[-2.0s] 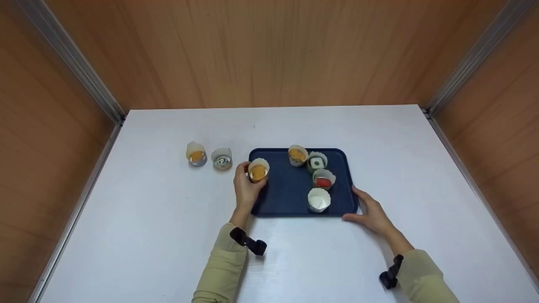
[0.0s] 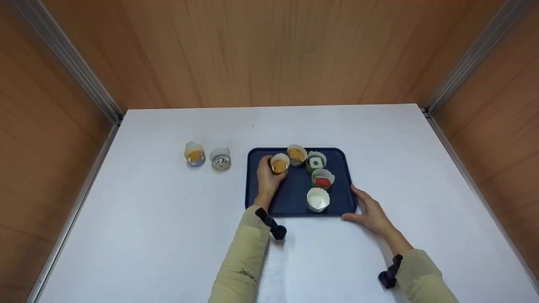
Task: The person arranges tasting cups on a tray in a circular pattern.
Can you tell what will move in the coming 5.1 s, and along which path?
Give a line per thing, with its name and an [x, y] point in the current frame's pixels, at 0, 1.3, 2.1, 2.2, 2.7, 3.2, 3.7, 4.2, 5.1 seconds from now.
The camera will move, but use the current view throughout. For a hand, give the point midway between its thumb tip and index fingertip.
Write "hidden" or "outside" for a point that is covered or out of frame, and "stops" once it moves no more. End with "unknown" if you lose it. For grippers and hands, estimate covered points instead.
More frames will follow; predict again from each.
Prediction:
left hand: [276, 164] [265, 164] [239, 168] [235, 169] [218, 169] [215, 164] [216, 159] stops

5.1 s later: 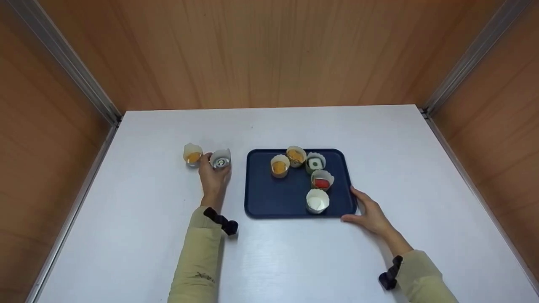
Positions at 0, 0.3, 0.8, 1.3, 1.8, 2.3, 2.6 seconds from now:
paper cup with black-and-white swirl food: [221, 159] [224, 162] [236, 169] [248, 174] [263, 179] [275, 183] [279, 184]
left hand: [217, 161] [221, 164] [233, 169] [246, 175] [260, 180] [272, 184] [276, 185]

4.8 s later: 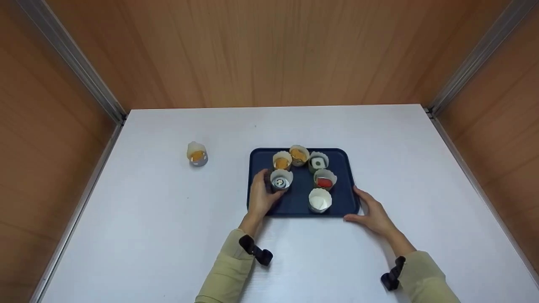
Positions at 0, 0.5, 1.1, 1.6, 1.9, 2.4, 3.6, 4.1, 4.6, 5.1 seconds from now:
left hand: [271, 180] [259, 181] [232, 176] [211, 173] [201, 167] [190, 161] [193, 149] [194, 151] [193, 152] [195, 155]

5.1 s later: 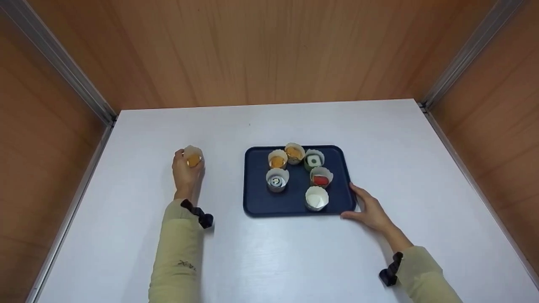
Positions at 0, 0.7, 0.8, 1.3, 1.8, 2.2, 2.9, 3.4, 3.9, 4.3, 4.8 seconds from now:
paper cup with orange food: [193, 157] [202, 165] [205, 167] [217, 174] [231, 182] [244, 187] [268, 194] [282, 196] [288, 197] [290, 198] hidden
left hand: [189, 156] [200, 165] [202, 167] [215, 173] [229, 182] [242, 187] [267, 194] [280, 196] [286, 198] [288, 199] unknown

